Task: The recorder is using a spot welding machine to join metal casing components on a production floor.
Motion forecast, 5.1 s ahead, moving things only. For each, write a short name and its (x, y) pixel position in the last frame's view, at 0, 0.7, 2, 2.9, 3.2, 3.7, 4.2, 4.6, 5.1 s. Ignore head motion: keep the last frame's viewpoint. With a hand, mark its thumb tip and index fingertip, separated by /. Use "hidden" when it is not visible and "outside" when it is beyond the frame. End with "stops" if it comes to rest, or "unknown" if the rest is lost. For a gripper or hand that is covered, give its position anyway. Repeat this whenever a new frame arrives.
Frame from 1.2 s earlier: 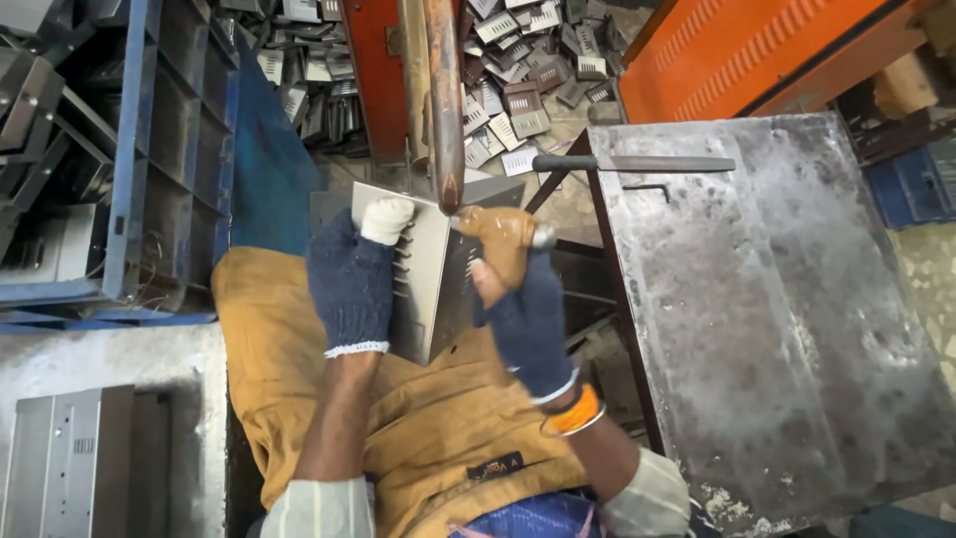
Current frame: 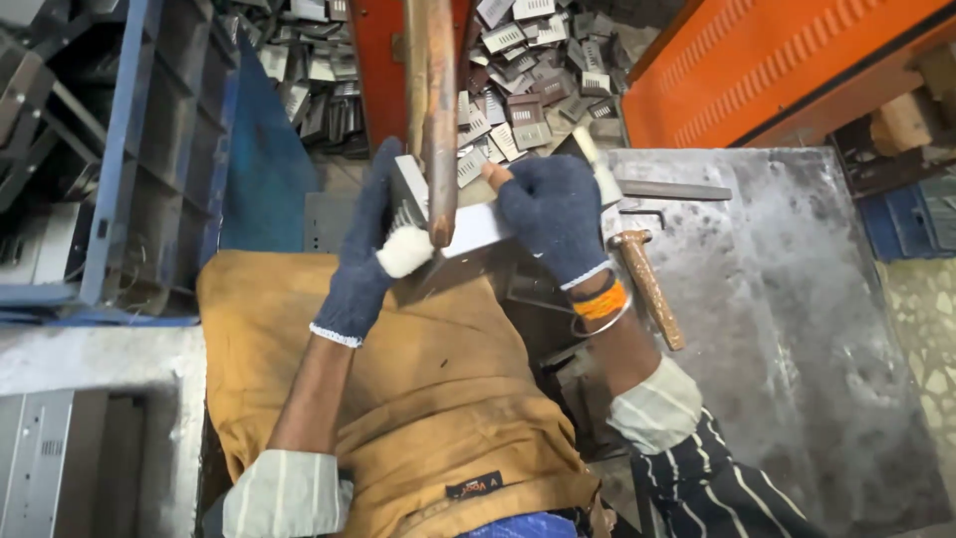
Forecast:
vented sheet-metal casing: (493, 214) (502, 200) (410, 328) (285, 180) (294, 176) (331, 164) (353, 206) (442, 308) (778, 247)
left hand: (424, 222)/(390, 152) (429, 249)/(403, 144) (269, 294)/(322, 265) (389, 184)/(360, 172) (399, 182)/(366, 173) (424, 170)/(383, 164) (421, 188)/(388, 187) (499, 298)/(469, 302) (666, 362)/(669, 312)
right hand: (488, 168)/(515, 201) (492, 166)/(526, 207) (505, 260)/(510, 308) (437, 254)/(474, 154) (439, 242)/(468, 168) (475, 207)/(485, 151) (474, 244)/(508, 157) (584, 281)/(542, 238) (779, 240)/(778, 241)

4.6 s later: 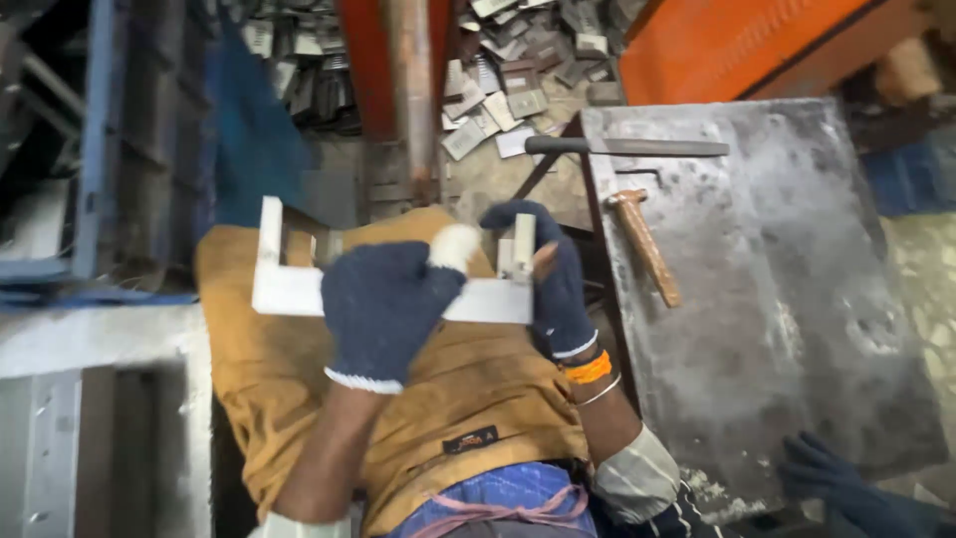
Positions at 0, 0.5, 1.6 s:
vented sheet-metal casing: (396, 276) (755, 202) (661, 251)
second vented sheet-metal casing: (52, 453) hidden (23, 510)
left hand: (470, 268)/(441, 274) (640, 322)/(641, 271) (125, 499)/(77, 509)
right hand: (554, 245)/(513, 205) (756, 195)/(757, 196) (230, 412)/(216, 392)

